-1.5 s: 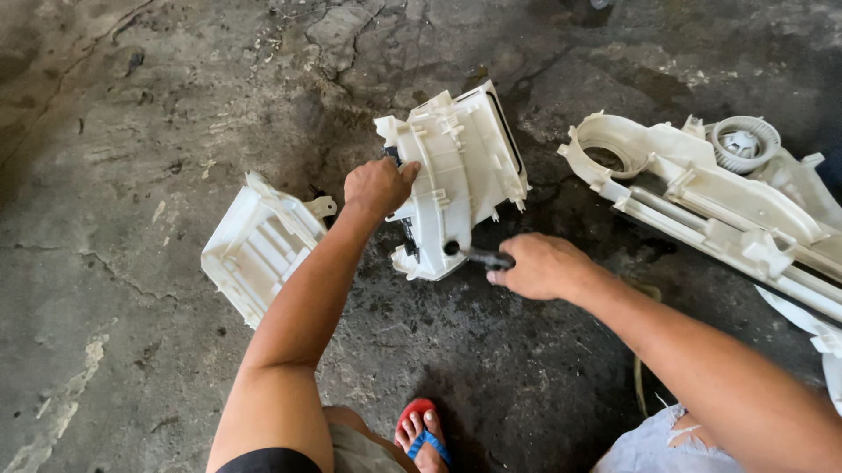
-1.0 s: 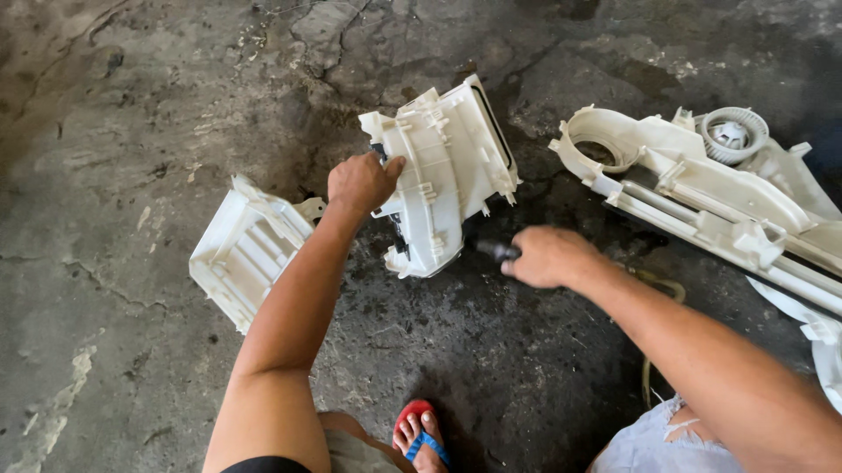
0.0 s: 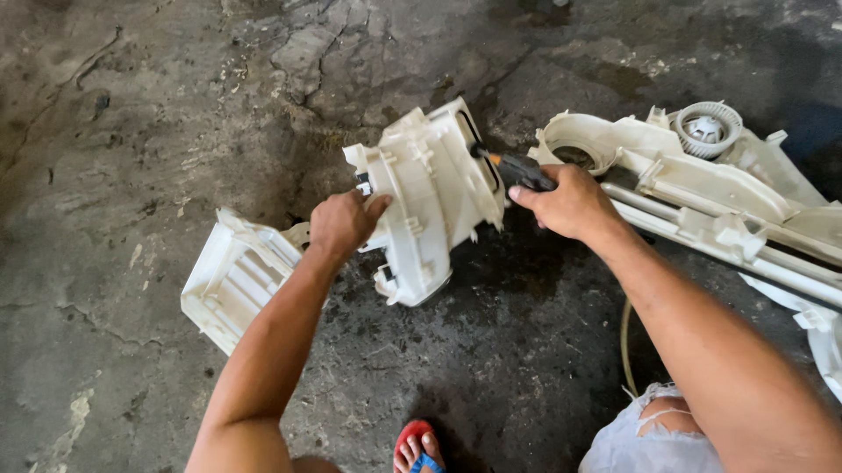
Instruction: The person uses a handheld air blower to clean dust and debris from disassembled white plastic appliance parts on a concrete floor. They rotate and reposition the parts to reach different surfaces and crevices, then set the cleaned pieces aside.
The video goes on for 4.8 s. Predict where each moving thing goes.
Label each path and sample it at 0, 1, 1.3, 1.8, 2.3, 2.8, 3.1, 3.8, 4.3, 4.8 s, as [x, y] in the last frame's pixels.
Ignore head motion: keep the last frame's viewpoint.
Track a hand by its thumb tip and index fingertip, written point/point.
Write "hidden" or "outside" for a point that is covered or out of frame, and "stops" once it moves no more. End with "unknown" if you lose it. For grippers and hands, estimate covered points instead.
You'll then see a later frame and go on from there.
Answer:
black air blow gun with orange tip and hose: [518, 169] [543, 204] [545, 210] [556, 228] [509, 224] [483, 237] [531, 237] [517, 237] [515, 238] [533, 240]
white boxy duct housing with black gasket: [421, 197] [433, 214] [429, 213] [430, 211] [432, 204] [441, 205] [397, 181] [264, 236] [270, 218] [286, 209]
left hand: [389, 200]/[364, 216] [367, 224]/[344, 216] [365, 221]/[341, 212] [369, 208]/[344, 203] [378, 195]/[359, 196] [416, 195]/[375, 221] [355, 166]/[330, 198] [212, 291]/[228, 318] [218, 247]/[212, 272] [253, 218]/[244, 225]
right hand: [515, 193]/[531, 200] [540, 224]/[559, 230] [543, 231]/[558, 233] [558, 251]/[574, 253] [505, 252]/[516, 255] [477, 263]/[495, 265] [525, 261]/[546, 262] [509, 258]/[528, 258] [509, 260]/[528, 258] [527, 259]/[540, 244]

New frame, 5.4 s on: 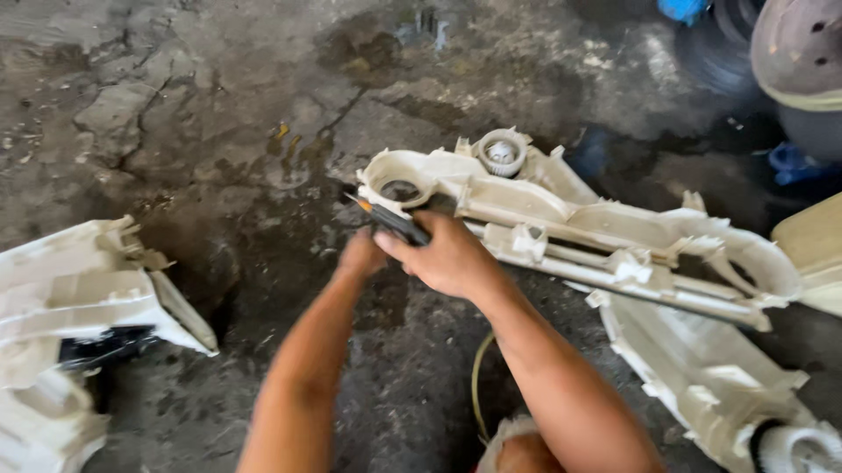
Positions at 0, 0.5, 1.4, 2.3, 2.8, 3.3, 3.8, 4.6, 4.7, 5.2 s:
black air blow gun with orange tip and hose: [397, 223] [513, 244] [658, 208] [345, 160] [428, 156] outside outside [392, 100] [395, 92] [363, 127]
long white casing with round openings and black-edged vents: [575, 234] [566, 233] [493, 43] outside [5, 34] outside outside outside outside hidden
left hand: [399, 230]/[372, 230] [422, 204]/[427, 214] outside [222, 66]/outside [219, 68]/outside [265, 58]/outside [302, 60]/outside [181, 52]/outside [171, 54]/outside [162, 70]/outside
right hand: [382, 236]/[396, 245] [497, 255]/[510, 267] [615, 216]/[612, 228] [314, 196]/[352, 195] [406, 200]/[425, 189] outside [408, 73]/[487, 83] [353, 135]/[382, 119] [349, 112]/[383, 113] [336, 153]/[366, 157]

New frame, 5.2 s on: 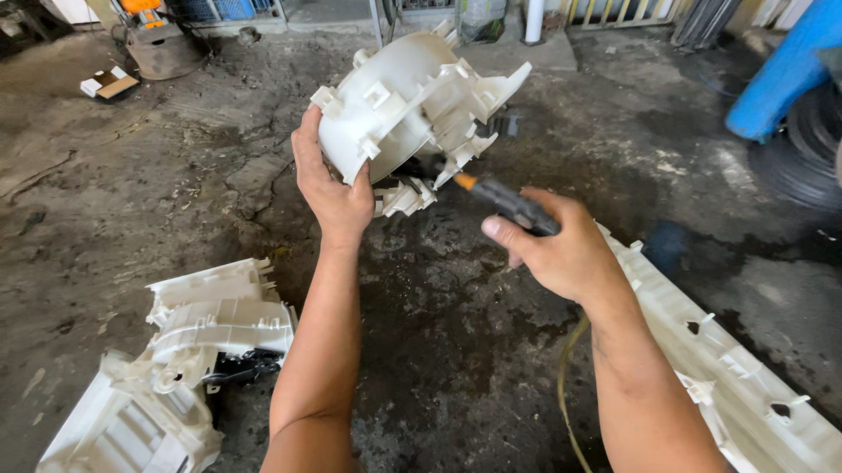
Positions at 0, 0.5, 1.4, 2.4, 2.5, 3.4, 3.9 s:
black air blow gun with orange tip and hose: [512, 206] [476, 225] [473, 217] [549, 180] [559, 179] [470, 222] [429, 260]
long white casing with round openings and black-edged vents: [410, 118] [426, 165] [400, 127] [379, 125] [380, 127] [391, 123] [389, 112]
left hand: [362, 153]/[313, 105] [360, 159]/[347, 129] [338, 141]/[311, 127] [310, 149]/[289, 133] [312, 148]/[291, 135] [332, 151]/[307, 129] [328, 144]/[291, 122]
right hand: [489, 224]/[507, 230] [455, 252]/[467, 253] [452, 226]/[479, 227] [523, 193]/[537, 210] [533, 190]/[547, 204] [454, 244]/[471, 252] [421, 284]/[431, 280]

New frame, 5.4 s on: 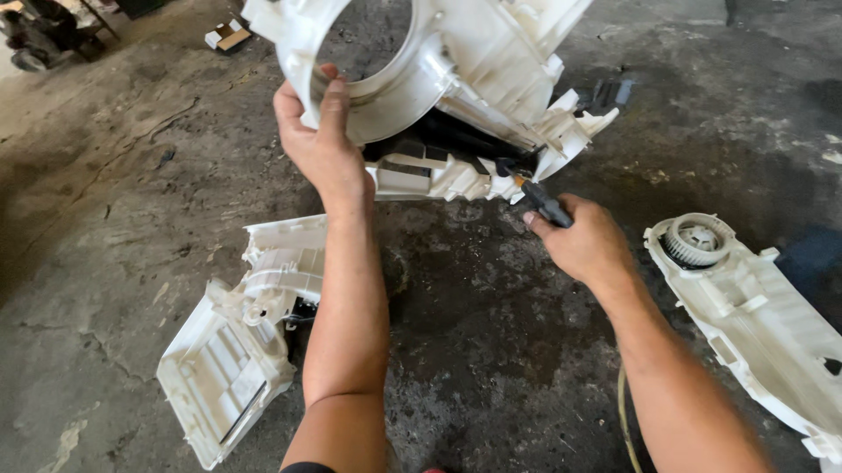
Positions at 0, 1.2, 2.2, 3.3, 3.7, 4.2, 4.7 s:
black air blow gun with orange tip and hose: [543, 202] [545, 223] [522, 233] [746, 201] [809, 249] [680, 239] [591, 247]
long white casing with round openings and black-edged vents: [441, 85] [448, 85] [456, 71] [557, 69] [589, 159] [534, 166] [526, 180]
left hand: [338, 85]/[318, 73] [335, 91]/[315, 73] [358, 82]/[340, 72] [507, 98]/[472, 79] [554, 188]/[541, 145] [477, 209]/[458, 161] [469, 179]/[476, 197]
right hand: [526, 217]/[548, 223] [530, 235]/[545, 237] [500, 258]/[512, 261] [712, 224]/[732, 249] [742, 260]/[766, 273] [652, 263]/[683, 277] [572, 272]/[600, 282]

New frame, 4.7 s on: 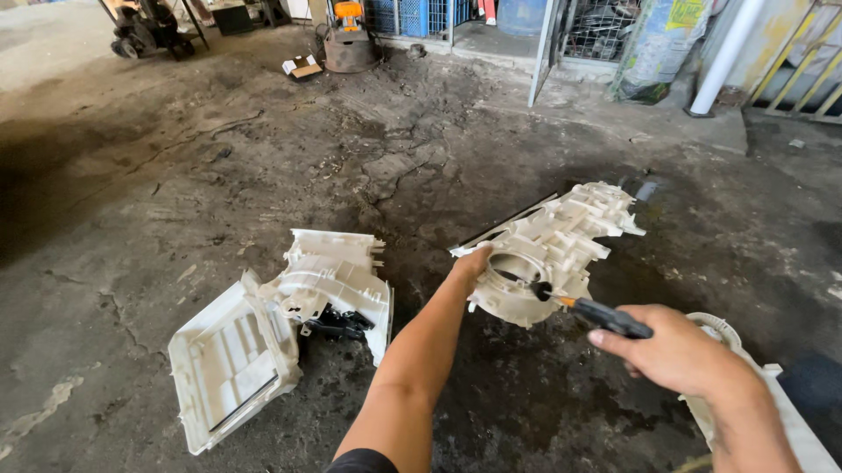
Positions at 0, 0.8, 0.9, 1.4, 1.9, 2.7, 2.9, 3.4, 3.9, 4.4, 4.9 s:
black air blow gun with orange tip and hose: [609, 318] [591, 279] [592, 271] [619, 266] [628, 261] [587, 282] [604, 276] [673, 277] [652, 280] [624, 291] [601, 295]
long white casing with round openings and black-edged vents: [550, 247] [544, 222] [550, 219] [586, 227] [583, 227] [578, 228] [580, 230] [581, 237] [583, 239] [580, 238] [568, 225]
left hand: [498, 234]/[499, 252] [481, 241]/[476, 208] [477, 244]/[484, 203] [488, 257]/[518, 215] [485, 257]/[517, 213] [481, 262]/[508, 214] [480, 263]/[509, 215] [482, 268]/[514, 219] [481, 268]/[510, 220] [485, 263]/[507, 214] [484, 239]/[482, 203]
right hand: [588, 337]/[613, 353] [570, 290]/[582, 293] [568, 277]/[581, 285] [594, 268]/[617, 294] [604, 262]/[621, 286] [562, 293]/[579, 309] [583, 286]/[593, 301] [652, 279]/[661, 298] [631, 280]/[641, 303] [607, 299]/[613, 313] [579, 312]/[587, 324]

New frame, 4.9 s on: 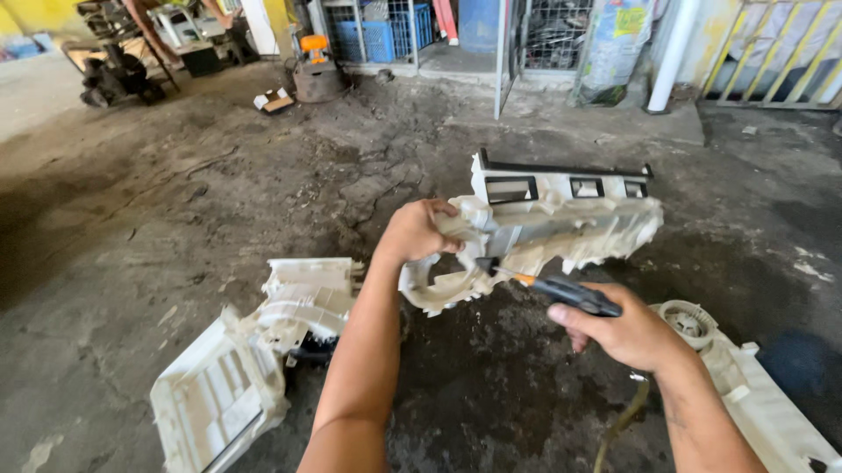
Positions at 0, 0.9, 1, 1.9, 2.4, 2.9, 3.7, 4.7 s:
black air blow gun with orange tip and hose: [574, 296] [571, 316] [561, 320] [631, 294] [575, 304] [597, 290] [596, 279] [530, 327]
long white casing with round openings and black-edged vents: [537, 230] [514, 236] [514, 236] [516, 232] [529, 228] [542, 235] [554, 238] [520, 232]
left hand: [458, 252]/[453, 217] [464, 230]/[446, 216] [464, 229]/[446, 217] [471, 231]/[452, 216] [479, 242]/[467, 215] [467, 262]/[468, 227] [471, 274]/[481, 232] [460, 233]/[449, 216]
right hand: [554, 314]/[564, 325] [557, 337]/[567, 347] [549, 340]/[557, 349] [609, 306]/[629, 327] [555, 323]/[568, 335] [579, 297]/[598, 314] [576, 288]/[586, 309] [517, 350]/[528, 354]

